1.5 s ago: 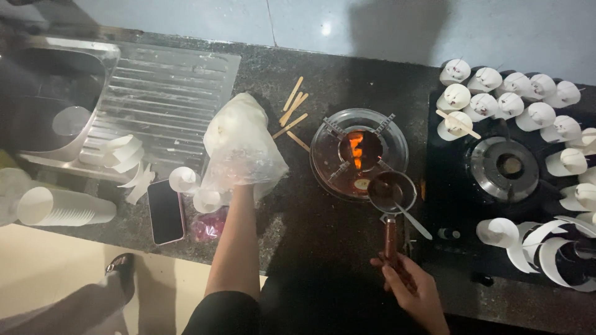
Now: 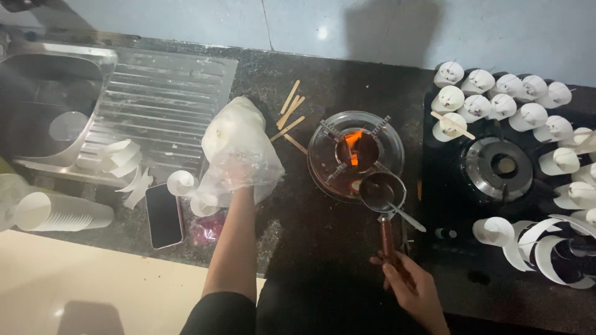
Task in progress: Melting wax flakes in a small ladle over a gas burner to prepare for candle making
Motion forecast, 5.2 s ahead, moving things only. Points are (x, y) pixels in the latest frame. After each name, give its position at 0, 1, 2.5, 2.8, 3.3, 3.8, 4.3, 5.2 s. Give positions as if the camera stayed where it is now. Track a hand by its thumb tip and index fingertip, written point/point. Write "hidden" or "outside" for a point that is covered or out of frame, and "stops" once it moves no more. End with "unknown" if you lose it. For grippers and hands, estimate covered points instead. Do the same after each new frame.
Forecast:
small steel ladle with wooden handle: (384, 207) (379, 203) (380, 204) (380, 204) (377, 205) (371, 210) (371, 214) (365, 218)
small metal spoon: (407, 217) (405, 212) (404, 211) (404, 211) (400, 212) (392, 214) (392, 213) (389, 219)
left hand: (217, 144)/(221, 142) (251, 148)/(237, 141) (278, 182)/(273, 179) (281, 164)/(277, 166) (285, 182)/(283, 187) (360, 197)/(351, 190) (361, 183)/(361, 193) (345, 188)/(357, 196)
right hand: (388, 264)/(382, 247) (390, 262)/(379, 247) (389, 260)/(382, 243) (389, 260)/(384, 244) (385, 261)/(379, 247) (380, 265)/(372, 252) (378, 266)/(372, 250) (379, 277)/(369, 255)

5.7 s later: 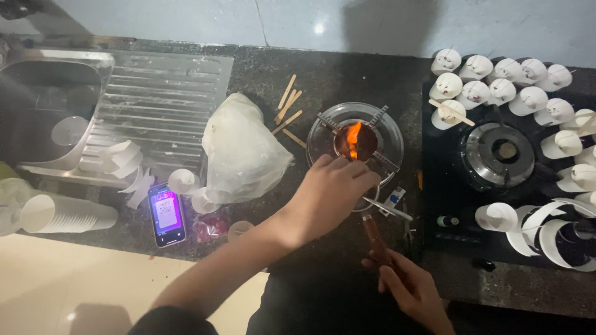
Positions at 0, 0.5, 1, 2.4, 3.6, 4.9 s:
small steel ladle with wooden handle: (366, 212) (367, 198) (369, 197) (368, 196) (366, 196) (372, 200)
small metal spoon: (389, 209) (397, 203) (399, 203) (396, 200) (393, 199) (401, 202)
left hand: (347, 185)/(371, 184) (253, 169)/(244, 172) (248, 164)/(248, 167) (256, 156)/(249, 148) (244, 140)/(240, 133) (258, 160)/(253, 151)
right hand: (382, 267)/(373, 249) (390, 260)/(379, 244) (391, 257)/(379, 242) (393, 253)/(381, 239) (392, 255)/(379, 241) (398, 258)/(386, 245)

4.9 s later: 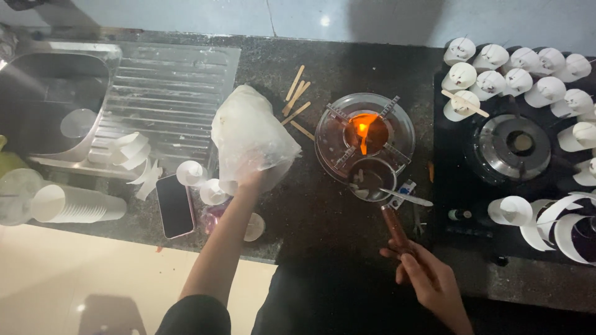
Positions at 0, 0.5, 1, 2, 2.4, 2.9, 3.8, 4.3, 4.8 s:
small steel ladle with wooden handle: (378, 195) (376, 194) (374, 195) (369, 203) (370, 202) (371, 196) (388, 186) (400, 176) (434, 173)
small metal spoon: (408, 197) (406, 196) (403, 197) (391, 196) (393, 195) (397, 194) (418, 191) (428, 187) (456, 190)
handful of white wax flakes: (359, 186) (358, 186) (356, 187) hidden hidden hidden (371, 173) (383, 161) (425, 153)
left hand: (261, 155)/(256, 145) (241, 146)/(249, 135) (262, 190)/(269, 179) (357, 183)/(371, 179) (357, 176)/(366, 179) (345, 169)/(356, 159) (257, 163)/(254, 153) (258, 177)/(264, 183) (329, 216)/(338, 220)
right hand: (405, 254)/(391, 241) (403, 252)/(389, 237) (402, 252)/(390, 238) (392, 255)/(381, 240) (394, 253)/(382, 240) (396, 253)/(385, 236) (413, 246)/(398, 233) (411, 240)/(402, 220) (420, 233)/(414, 219)

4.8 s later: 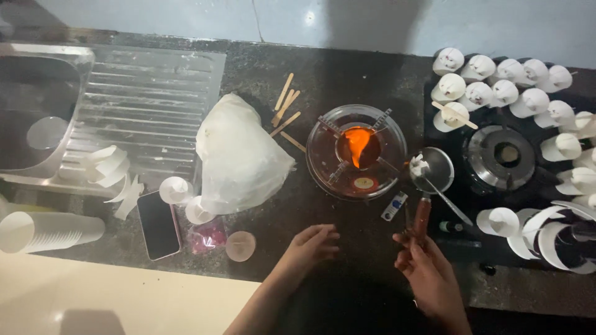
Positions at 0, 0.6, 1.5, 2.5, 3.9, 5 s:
small steel ladle with wooden handle: (428, 185) (377, 202) (310, 195) (307, 197) (312, 200) (306, 201)
small metal spoon: (450, 203) (398, 218) (331, 204) (329, 205) (333, 206) (327, 205)
black-handled scissors: (408, 228) (408, 228) (408, 237) (404, 240) (393, 247) (377, 251)
handful of white wax flakes: (419, 166) (370, 187) (304, 181) (302, 184) (307, 188) (301, 189)
left hand: (324, 229)/(332, 233) (372, 253)/(375, 255) (317, 249)/(326, 244) (312, 247)/(324, 246) (316, 248)/(328, 246) (312, 248)/(322, 249)
right hand: (415, 246)/(409, 231) (365, 264)/(355, 245) (398, 266)/(409, 255) (419, 250)/(415, 268) (393, 253)/(381, 264) (374, 259)/(379, 272)

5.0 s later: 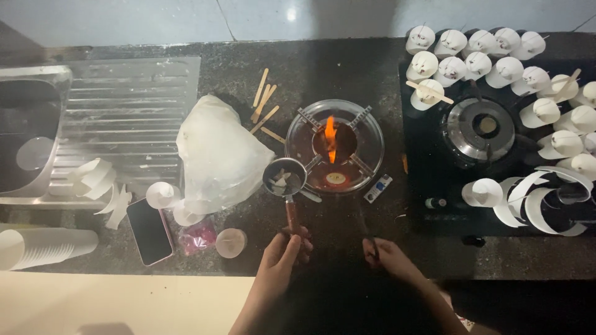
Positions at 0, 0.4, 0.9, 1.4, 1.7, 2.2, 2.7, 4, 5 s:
small steel ladle with wooden handle: (287, 192) (307, 185) (330, 174) (352, 173) (342, 162) (344, 167) (332, 172) (281, 184) (282, 185)
small metal spoon: (308, 194) (328, 193) (348, 184) (367, 183) (355, 166) (356, 170) (346, 182) (300, 196) (300, 196)
black-handled scissors: (367, 234) (369, 237) (403, 235) hidden hidden hidden hidden (401, 231) (402, 229)
handful of white wax flakes: (280, 181) (300, 170) (326, 161) (351, 160) (338, 148) (340, 151) (329, 155) (278, 166) (278, 166)
left hand: (295, 237)/(307, 237) (308, 229)/(320, 228) (329, 218)/(337, 225) (341, 216)/(340, 227) (335, 208)/(336, 221) (338, 215)/(335, 226) (328, 217)/(331, 230) (284, 235)/(295, 240) (285, 236)/(298, 238)
right hand: (364, 243)/(370, 255) (371, 249)/(373, 261) (404, 258)/(419, 257) (370, 203)/(378, 190) (364, 187)/(363, 180) (371, 189)/(373, 184) (357, 214)/(355, 189) (344, 214)/(333, 214) (391, 247)/(403, 242)

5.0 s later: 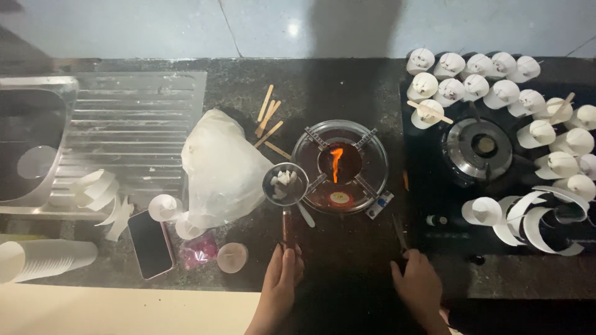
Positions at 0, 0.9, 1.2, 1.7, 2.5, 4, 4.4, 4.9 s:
small metal spoon: (304, 212) (304, 211) (300, 210) (299, 211) (293, 211) (292, 207) (292, 208) (304, 207)
black-handled scissors: (403, 246) (412, 251) (410, 251) (387, 241) (338, 193) (333, 188) (337, 189) (414, 257)
left hand: (289, 252)/(301, 254) (288, 250)/(301, 254) (285, 249)/(297, 255) (283, 249)/(296, 254) (278, 248)/(293, 252) (276, 245)/(290, 249) (277, 246)/(288, 253) (286, 241)/(297, 250)
right hand: (392, 263)/(404, 258) (421, 274)/(426, 278) (417, 281)/(421, 276) (390, 266)/(396, 265) (334, 215)/(355, 223) (337, 208)/(352, 220) (339, 210)/(359, 221) (419, 284)/(427, 293)

